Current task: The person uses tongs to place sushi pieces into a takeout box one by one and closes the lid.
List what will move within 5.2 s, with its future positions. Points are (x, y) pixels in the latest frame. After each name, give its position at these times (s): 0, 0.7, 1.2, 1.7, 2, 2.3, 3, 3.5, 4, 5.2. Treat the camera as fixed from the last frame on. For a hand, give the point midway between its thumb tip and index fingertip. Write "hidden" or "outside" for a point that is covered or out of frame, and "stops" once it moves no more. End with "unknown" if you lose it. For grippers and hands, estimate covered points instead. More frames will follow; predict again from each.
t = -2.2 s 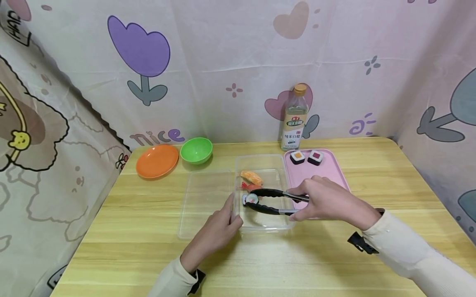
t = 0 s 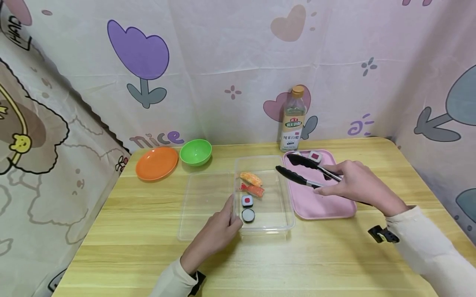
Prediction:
black and steel tongs: (324, 179) (342, 172) (344, 172) (343, 174) (346, 175) (346, 175) (331, 181) (321, 190) (309, 197) (298, 200)
large square sushi with magenta center: (315, 158) (315, 158) (315, 158) (315, 157) (318, 157) (315, 156) (293, 165) (279, 180) (268, 194) (264, 211)
right hand: (317, 181) (337, 172) (339, 173) (338, 176) (341, 176) (342, 176) (327, 184) (318, 195) (300, 202) (294, 207)

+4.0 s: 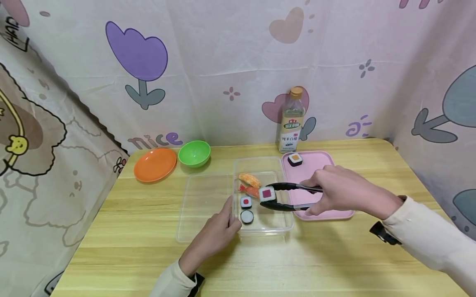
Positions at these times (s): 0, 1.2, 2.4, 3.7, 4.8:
black and steel tongs: (308, 198) (297, 201) (332, 170) (324, 173) (331, 174)
large square sushi with magenta center: (267, 195) (263, 212) stops
right hand: (299, 203) (293, 208) (324, 171) (319, 175) (324, 174)

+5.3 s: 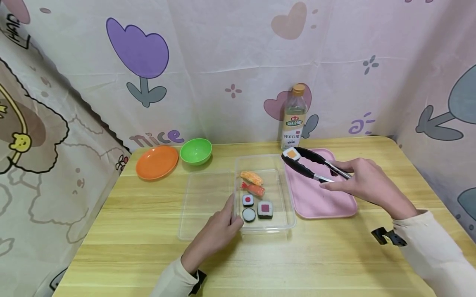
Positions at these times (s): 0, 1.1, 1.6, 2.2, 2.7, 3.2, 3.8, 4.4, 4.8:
black and steel tongs: (331, 175) (306, 178) (300, 177) (299, 176) (297, 175) (304, 174) (326, 175) (353, 171) (365, 169)
square sushi with orange center: (292, 155) (269, 174) (268, 176) (268, 176) (271, 186) stops
right hand: (324, 176) (299, 182) (297, 187) (297, 186) (292, 182) (296, 179) (317, 180) (345, 169) (357, 173)

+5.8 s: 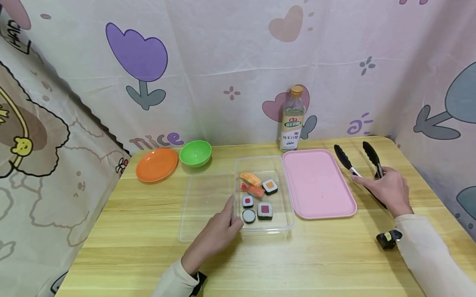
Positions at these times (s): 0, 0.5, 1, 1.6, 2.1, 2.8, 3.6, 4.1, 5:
clear plastic lid: (208, 206) (208, 206) (208, 206) (208, 206) (208, 206) (206, 206) (195, 190) (225, 183) (259, 166)
left hand: (233, 208) (233, 208) (227, 202) (187, 198) (177, 207) (171, 208) (156, 192) (187, 185) (221, 171)
right hand: (364, 176) (367, 175) (371, 175) (379, 168) (349, 180) (328, 188) (305, 189) (283, 191) (287, 172)

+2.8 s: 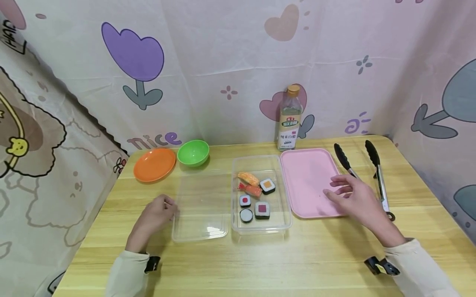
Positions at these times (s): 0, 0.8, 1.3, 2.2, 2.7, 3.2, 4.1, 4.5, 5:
clear plastic lid: (202, 205) (191, 189) (220, 183) (255, 166) (259, 161) (262, 172) (259, 189) stops
left hand: (168, 208) (152, 192) (184, 184) (217, 171) (217, 169) (221, 173) (231, 186) (231, 193) (231, 195)
right hand: (325, 187) (302, 188) (280, 190) (283, 172) (287, 168) (290, 167) (285, 184) (281, 191) (280, 190)

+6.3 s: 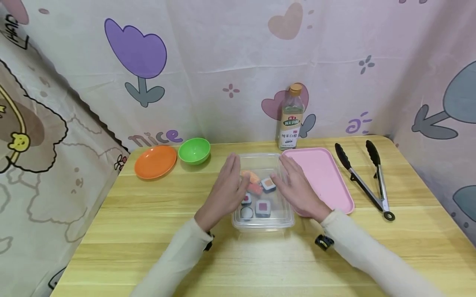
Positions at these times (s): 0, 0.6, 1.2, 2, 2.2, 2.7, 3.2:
left hand: (238, 166) (247, 162) (246, 162) (242, 163) (240, 162) (229, 160) (241, 160)
right hand: (273, 166) (262, 161) (262, 162) (255, 164) stops

